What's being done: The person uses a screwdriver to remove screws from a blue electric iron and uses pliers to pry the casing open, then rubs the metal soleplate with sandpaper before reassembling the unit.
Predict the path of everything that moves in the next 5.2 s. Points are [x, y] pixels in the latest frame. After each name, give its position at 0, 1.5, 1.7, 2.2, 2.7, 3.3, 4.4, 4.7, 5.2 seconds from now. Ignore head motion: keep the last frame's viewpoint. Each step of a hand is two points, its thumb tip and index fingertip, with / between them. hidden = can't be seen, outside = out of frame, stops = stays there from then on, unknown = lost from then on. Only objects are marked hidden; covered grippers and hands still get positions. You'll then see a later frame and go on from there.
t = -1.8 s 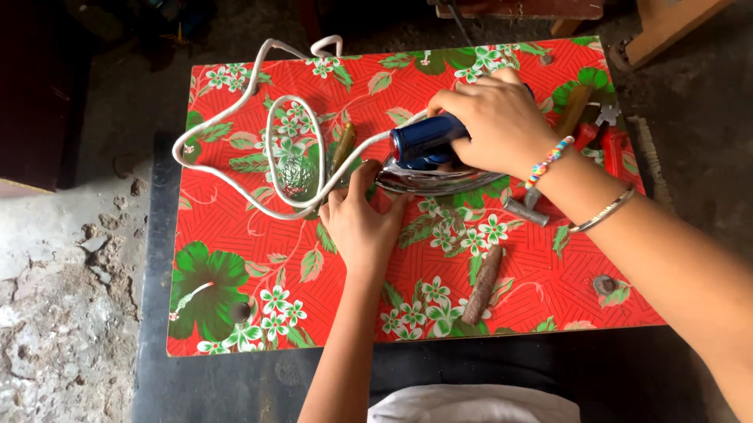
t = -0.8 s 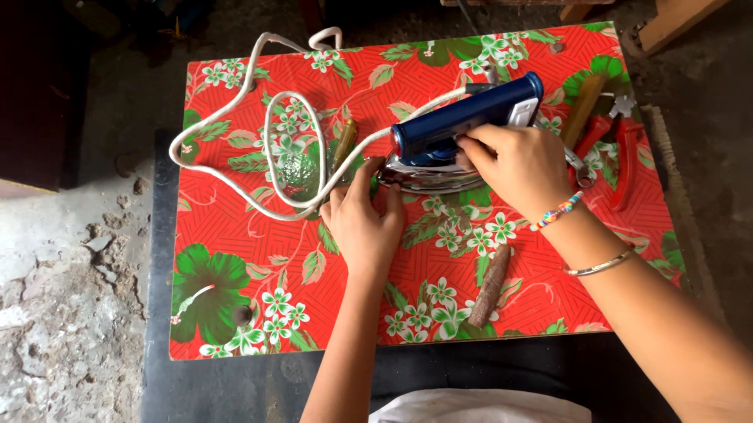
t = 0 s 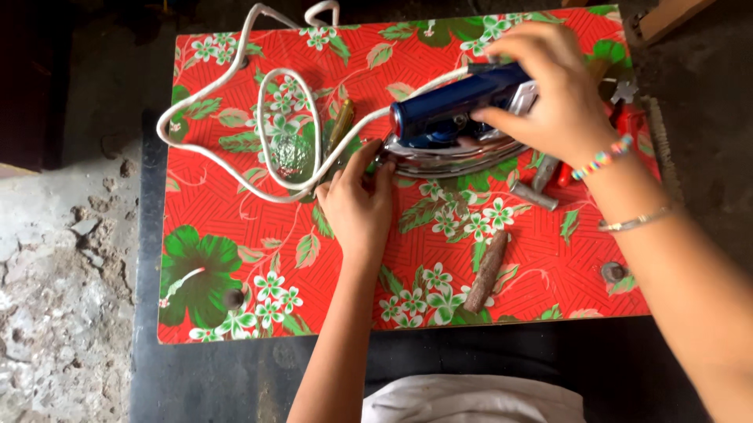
blue electric iron with white cord: [459, 121] [453, 123] [452, 124] [453, 127] [458, 130] [450, 104] [450, 98] stops
left hand: [388, 167]/[375, 146] [396, 172]/[364, 138] [396, 171]/[363, 139] [407, 178]/[375, 147] [427, 188]/[383, 143] [421, 169]/[373, 142] stops
right hand: [480, 111]/[493, 69] [478, 102]/[484, 87] [478, 102]/[484, 85] [471, 143]/[473, 73] [492, 176]/[479, 74] [478, 115]/[475, 99] [460, 100]/[458, 102] [454, 100]/[458, 104] [456, 101]/[460, 109]

